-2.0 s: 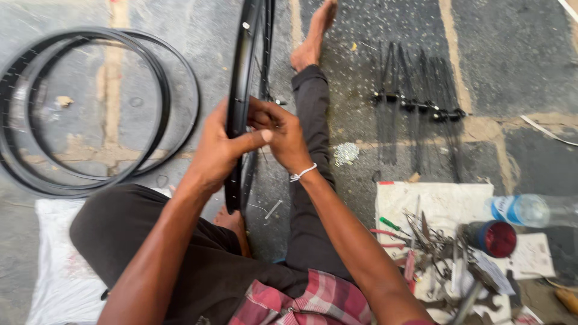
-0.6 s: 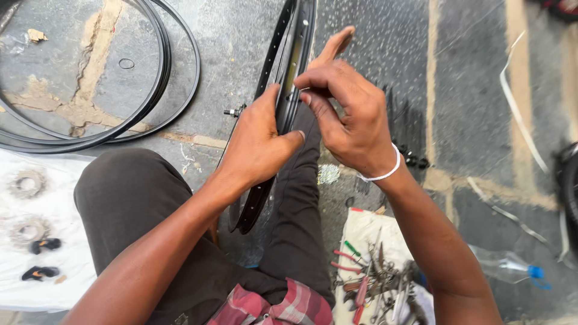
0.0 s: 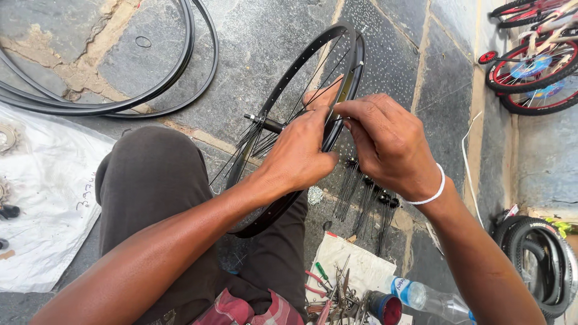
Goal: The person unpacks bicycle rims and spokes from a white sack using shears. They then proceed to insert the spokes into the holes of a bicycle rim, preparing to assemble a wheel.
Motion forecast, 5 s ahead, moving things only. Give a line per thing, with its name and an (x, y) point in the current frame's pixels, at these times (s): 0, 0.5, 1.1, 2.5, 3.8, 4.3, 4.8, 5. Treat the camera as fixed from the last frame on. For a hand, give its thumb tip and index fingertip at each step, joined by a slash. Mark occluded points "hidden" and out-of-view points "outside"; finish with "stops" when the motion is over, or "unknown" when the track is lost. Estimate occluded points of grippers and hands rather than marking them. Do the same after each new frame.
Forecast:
black bicycle rim with hub and spokes: (294, 125) (292, 124) (293, 124) (331, 111) (306, 116) (304, 118) (302, 119) (310, 114)
left hand: (329, 152)/(330, 115) (327, 155)/(328, 129) (326, 155)/(326, 129) (333, 153)/(332, 125) (341, 162)/(343, 120) (340, 165)/(343, 120) (334, 163)/(343, 124) (339, 160)/(341, 124)
right hand: (353, 121)/(343, 108) (335, 115)/(366, 122) (339, 119)/(366, 122) (313, 210)/(315, 211) (355, 128)/(349, 95) (354, 131)/(352, 104) (343, 131)/(347, 121) (339, 127)/(348, 124)

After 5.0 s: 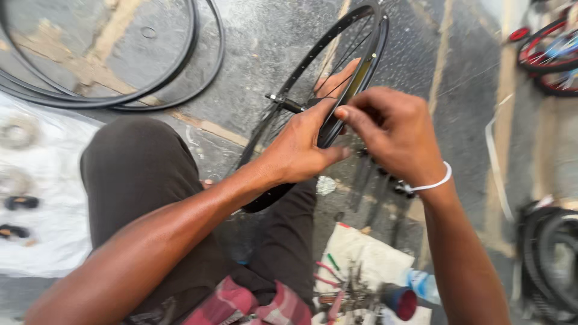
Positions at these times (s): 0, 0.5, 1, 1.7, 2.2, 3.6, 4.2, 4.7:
black bicycle rim with hub and spokes: (313, 104) (336, 111) (339, 121) (334, 123) (334, 126) (357, 117) (357, 114) (363, 118)
left hand: (346, 151)/(347, 113) (317, 123)/(315, 98) (307, 124)/(300, 103) (308, 125)/(303, 101) (308, 128)/(304, 103) (339, 118)/(331, 92) (337, 119)/(333, 92) (357, 122)/(344, 82)
right hand: (346, 116)/(356, 112) (312, 131)/(298, 107) (305, 140)/(293, 118) (291, 129)/(277, 111) (299, 128)/(280, 112) (260, 139)/(264, 135) (246, 154)/(242, 150) (310, 71)/(300, 48)

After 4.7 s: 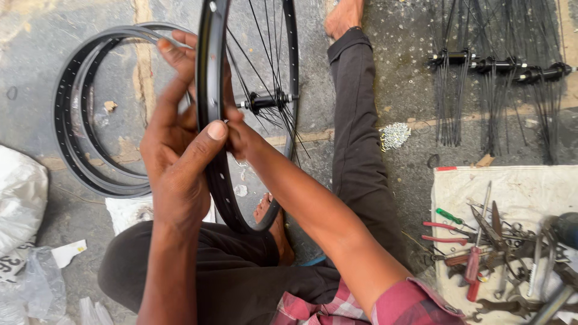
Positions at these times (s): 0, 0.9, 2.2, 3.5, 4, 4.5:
black bicycle rim with hub and spokes: (247, 99) (237, 85) (253, 107) (208, 115) (195, 134) (196, 132)
left hand: (222, 128)/(195, 76) (253, 149)/(219, 120) (279, 156)/(261, 134) (268, 156)/(244, 138) (259, 159)/(222, 130) (268, 160)/(230, 135)
right hand: (194, 64)/(186, 33) (271, 103)/(279, 104) (266, 133)/(263, 109) (239, 134)/(235, 114) (205, 150)/(199, 139) (210, 156)/(184, 112)

